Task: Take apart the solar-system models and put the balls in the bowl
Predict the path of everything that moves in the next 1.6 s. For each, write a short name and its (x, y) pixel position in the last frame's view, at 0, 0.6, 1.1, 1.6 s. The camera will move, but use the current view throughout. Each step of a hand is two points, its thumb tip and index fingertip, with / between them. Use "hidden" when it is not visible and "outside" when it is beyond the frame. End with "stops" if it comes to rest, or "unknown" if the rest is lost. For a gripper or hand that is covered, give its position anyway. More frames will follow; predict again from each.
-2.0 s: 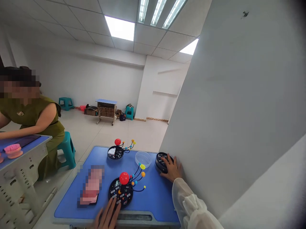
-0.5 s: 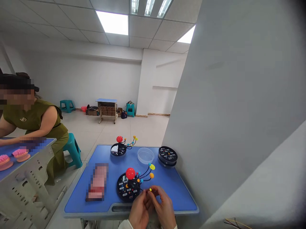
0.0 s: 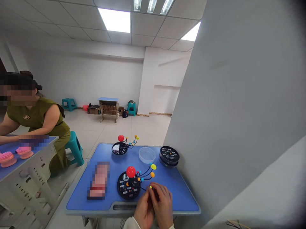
black solar-system model base with wire arms: (129, 185) (126, 188) (115, 208) (115, 211)
red sun half-shell: (131, 174) (131, 174) (107, 193) (83, 211)
red sun half-shell: (131, 170) (131, 170) (106, 189) (82, 206)
left hand: (211, 187)/(213, 188) (191, 183)/(191, 185) (191, 173)/(194, 175) (189, 180)/(186, 168)
right hand: (210, 186)/(208, 185) (199, 175)/(197, 170) (188, 166)/(188, 161) (194, 162)/(191, 174)

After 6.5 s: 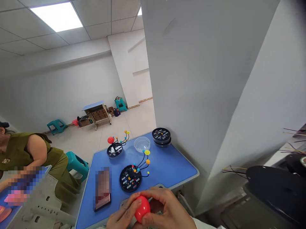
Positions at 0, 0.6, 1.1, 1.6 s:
red sun half-shell: (140, 209) (140, 215) (131, 200) (133, 202)
red sun half-shell: (144, 208) (144, 216) (134, 198) (137, 199)
right hand: (198, 225)/(194, 202) (203, 198)/(197, 204) (199, 185)/(194, 198) (200, 185)/(191, 193)

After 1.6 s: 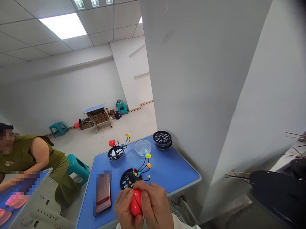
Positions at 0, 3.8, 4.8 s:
red sun half-shell: (134, 204) (143, 209) (133, 196)
red sun half-shell: (139, 202) (147, 207) (136, 195)
left hand: (199, 218)/(197, 193) (203, 198)/(194, 169) (195, 193)/(194, 167)
right hand: (201, 189)/(192, 197) (196, 184)/(194, 186) (188, 169)/(196, 183)

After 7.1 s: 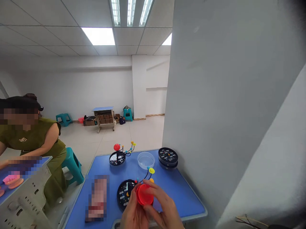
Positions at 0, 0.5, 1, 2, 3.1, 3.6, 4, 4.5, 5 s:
black solar-system model base with wire arms: (127, 194) (127, 194) (127, 194) outside outside (106, 225) (106, 223) (107, 222) (109, 227)
red sun half-shell: (141, 193) (151, 166) (134, 182) stops
red sun half-shell: (146, 195) (152, 164) (141, 186) stops
tiny red planet ball: (136, 182) (136, 182) (136, 182) (106, 211) (141, 181) hidden hidden hidden hidden
small blue planet ball: hidden (138, 196) (138, 196) (138, 196) (138, 196) (134, 206) (133, 200) (145, 174) hidden
left hand: (195, 190)/(199, 185) (185, 190)/(193, 187) unknown
right hand: (205, 205)/(203, 193) (210, 158)/(209, 157) (208, 158)/(205, 157) (196, 180)/(196, 182) (212, 156)/(208, 156) (198, 182)/(198, 179) (197, 179)/(195, 179) (210, 152)/(205, 152) (209, 155)/(207, 157)

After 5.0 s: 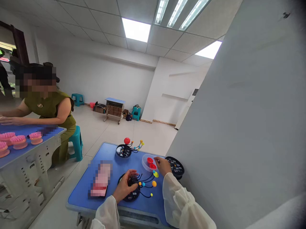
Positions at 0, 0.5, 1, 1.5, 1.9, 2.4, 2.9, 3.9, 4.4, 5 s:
black solar-system model base with wire arms: (129, 188) (130, 183) (127, 183) (127, 185) (128, 184) (130, 181) (128, 182) (132, 176) stops
small orange planet ball: (140, 184) (141, 180) (153, 167) (153, 160) hidden hidden hidden hidden hidden hidden
light blue planet ball: (143, 184) (143, 184) (143, 184) (143, 184) (143, 184) (143, 176) (159, 158) hidden hidden hidden
small yellow planet ball: (152, 195) (152, 195) (152, 195) (152, 195) (152, 195) hidden hidden (154, 179) (155, 177) (163, 152)
left hand: (196, 184)/(195, 172) (198, 183)/(199, 186) (198, 182)/(199, 187) (197, 186)/(199, 178) (198, 185)/(199, 177) (201, 182)/(201, 185) (198, 182)/(201, 179) (207, 190)/(210, 188) (205, 191)/(211, 193) (206, 189)/(210, 187)
right hand: (216, 158)/(212, 159) (199, 183)/(198, 182) (211, 168)/(207, 167) (214, 161)/(211, 160) (211, 162)/(208, 163) (204, 176)/(202, 177) (220, 159)/(217, 158) (212, 188)/(207, 183) (210, 187)/(207, 187) (219, 160)/(217, 159)

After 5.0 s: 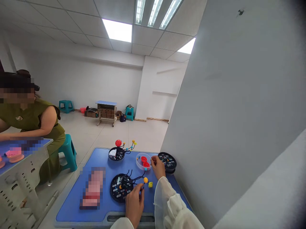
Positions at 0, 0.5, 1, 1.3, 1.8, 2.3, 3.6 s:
large orange planet ball: (145, 180) (145, 180) (142, 186) (143, 184) (149, 164) hidden hidden
left hand: (201, 189)/(205, 186) (202, 189)/(204, 189) (202, 186)/(207, 189) (202, 185)/(207, 190) (204, 185)/(207, 183) (204, 186)/(207, 178) (204, 179)/(204, 171)
right hand: (212, 158)/(210, 157) (209, 170)/(206, 172) (204, 182)/(201, 180) (205, 183)/(201, 182) (213, 156)/(210, 152) (207, 164)/(204, 164) (208, 157)/(204, 153)

